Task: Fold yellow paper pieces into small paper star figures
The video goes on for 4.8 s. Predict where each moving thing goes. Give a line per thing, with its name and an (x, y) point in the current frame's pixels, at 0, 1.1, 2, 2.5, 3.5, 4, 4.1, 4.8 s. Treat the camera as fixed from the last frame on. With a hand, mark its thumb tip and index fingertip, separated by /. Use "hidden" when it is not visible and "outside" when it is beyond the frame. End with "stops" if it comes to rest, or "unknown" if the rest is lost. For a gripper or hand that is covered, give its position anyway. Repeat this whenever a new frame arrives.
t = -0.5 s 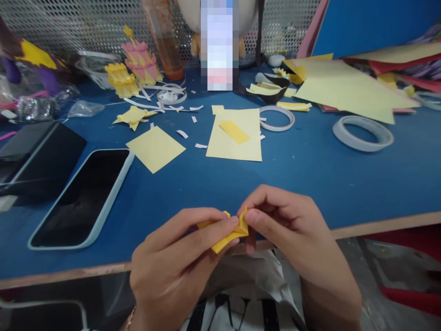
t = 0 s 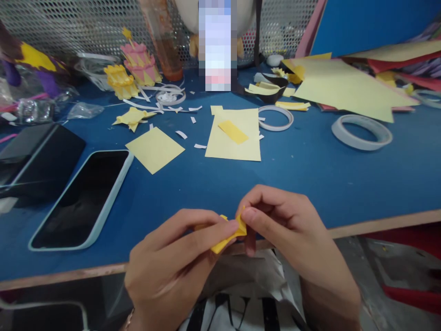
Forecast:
folded golden-yellow origami star: (229, 232) (222, 243) (221, 245) (219, 220) (219, 209) (220, 217) (219, 218) (220, 208)
left hand: (215, 226)/(240, 225) (221, 226)/(229, 247) (220, 230)/(228, 252) (223, 232)/(232, 196) (219, 212)/(229, 196) (211, 215)/(216, 216) (213, 218)/(212, 224) (219, 217)/(225, 222)
right hand: (235, 204)/(238, 223) (231, 236)/(234, 237) (230, 240)/(231, 249) (230, 227)/(232, 241) (235, 215)/(241, 221) (234, 216)/(241, 222) (236, 215)/(242, 221) (237, 216)/(219, 218)

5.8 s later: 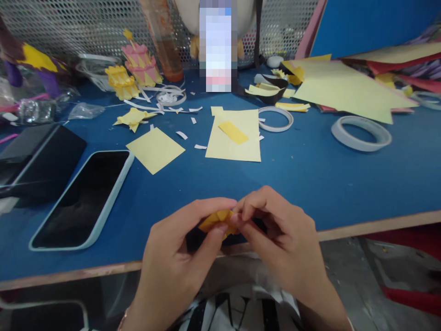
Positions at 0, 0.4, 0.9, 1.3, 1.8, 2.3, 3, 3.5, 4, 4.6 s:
folded golden-yellow origami star: (217, 221) (212, 220) (220, 227) (224, 232) (226, 234) (213, 224) (214, 217) (217, 213) (216, 217) (213, 222)
left hand: (220, 219)/(239, 210) (214, 213)/(223, 207) (217, 220)/(225, 213) (222, 230)/(224, 222) (217, 227)/(226, 225) (210, 214)/(223, 215) (217, 216)/(224, 210) (213, 213)/(225, 200) (214, 215)/(226, 200) (221, 219)/(230, 199)
right hand: (237, 214)/(242, 224) (233, 218)/(220, 228) (233, 219)/(226, 224) (232, 225)/(230, 230) (232, 225)/(233, 227) (224, 228)/(224, 219) (233, 215)/(226, 204) (234, 214)/(229, 207) (229, 215)/(226, 206) (231, 213)/(226, 211)

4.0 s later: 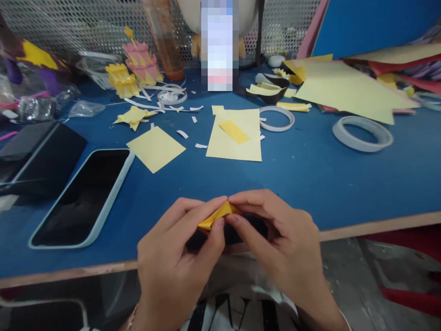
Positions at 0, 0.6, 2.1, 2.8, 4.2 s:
folded golden-yellow origami star: (217, 216) (214, 222) (218, 228) (213, 232) (219, 239)
left hand: (214, 214)/(227, 200) (222, 218)/(231, 199) (222, 214)/(235, 208) (218, 214)/(233, 211) (219, 221)/(234, 201)
right hand: (230, 215)/(227, 206) (232, 213)/(227, 211) (237, 218)/(232, 217) (235, 213)/(228, 215) (230, 228)/(219, 234)

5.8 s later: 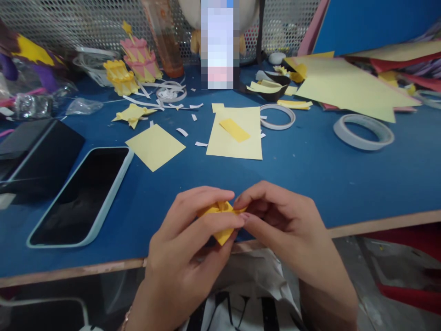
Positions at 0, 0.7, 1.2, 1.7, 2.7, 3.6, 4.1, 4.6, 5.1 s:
folded golden-yellow origami star: (223, 221) (230, 230) (229, 237) (228, 246) (228, 228) (224, 204) (219, 210) (215, 216) (225, 215)
left hand: (223, 223)/(243, 225) (221, 224)/(244, 219) (224, 229)/(248, 229) (224, 238)/(236, 249) (220, 221)/(233, 211) (216, 216)/(226, 210) (216, 212)/(212, 211) (215, 216)/(212, 203) (211, 211)/(227, 216)
right hand: (234, 212)/(236, 213) (242, 218)/(233, 210) (239, 223)/(235, 220) (236, 244)/(242, 238) (234, 239)/(247, 239) (234, 214)/(247, 215) (232, 211)/(236, 210) (227, 217)/(230, 219) (236, 209)/(233, 211)

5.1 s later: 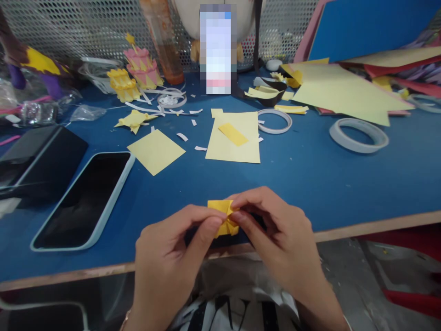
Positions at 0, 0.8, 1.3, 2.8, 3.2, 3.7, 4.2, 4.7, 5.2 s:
folded golden-yellow origami star: (223, 217) (227, 234) (222, 236) (225, 220) (223, 227) (223, 228) (222, 233) (228, 233) (227, 232)
left hand: (210, 213)/(225, 218) (217, 223)/(247, 220) (217, 216)/(238, 214) (209, 215)/(218, 217) (213, 224)/(228, 206) (216, 222)/(228, 205) (221, 224)/(236, 218) (213, 219)/(227, 229) (211, 218)/(222, 216)
right hand: (233, 212)/(230, 213) (233, 222)/(237, 221) (226, 219)/(231, 223) (236, 216)/(235, 220) (236, 214)/(223, 221) (237, 217)/(229, 224) (233, 216)/(229, 222) (235, 218)/(225, 227) (236, 216)/(233, 219)

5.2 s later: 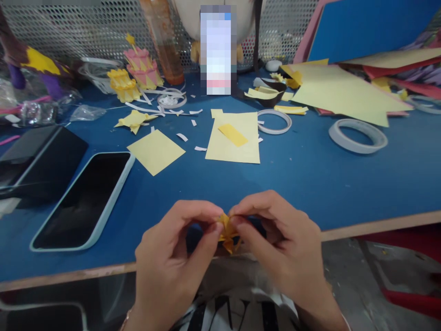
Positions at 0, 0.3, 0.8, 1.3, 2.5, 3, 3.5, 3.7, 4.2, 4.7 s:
folded golden-yellow origami star: (227, 232) (220, 220) (227, 229) (228, 232) (231, 234) (222, 225) (221, 238) (228, 241) (227, 239) (226, 219)
left hand: (211, 218)/(222, 216) (197, 210)/(213, 206) (217, 219)/(225, 217) (212, 220)/(231, 227) (212, 217)/(227, 210) (214, 222)/(224, 221) (217, 223)/(231, 219) (216, 219)/(226, 227) (212, 233)/(224, 234) (217, 229)/(233, 228)
right hand: (236, 216)/(233, 219) (229, 226)/(235, 216) (235, 220)/(221, 225) (233, 222)/(228, 222) (236, 216)/(232, 217) (235, 216)/(227, 223) (232, 217)/(225, 223) (229, 221)/(225, 228) (233, 230)/(228, 228) (236, 236)/(229, 241)

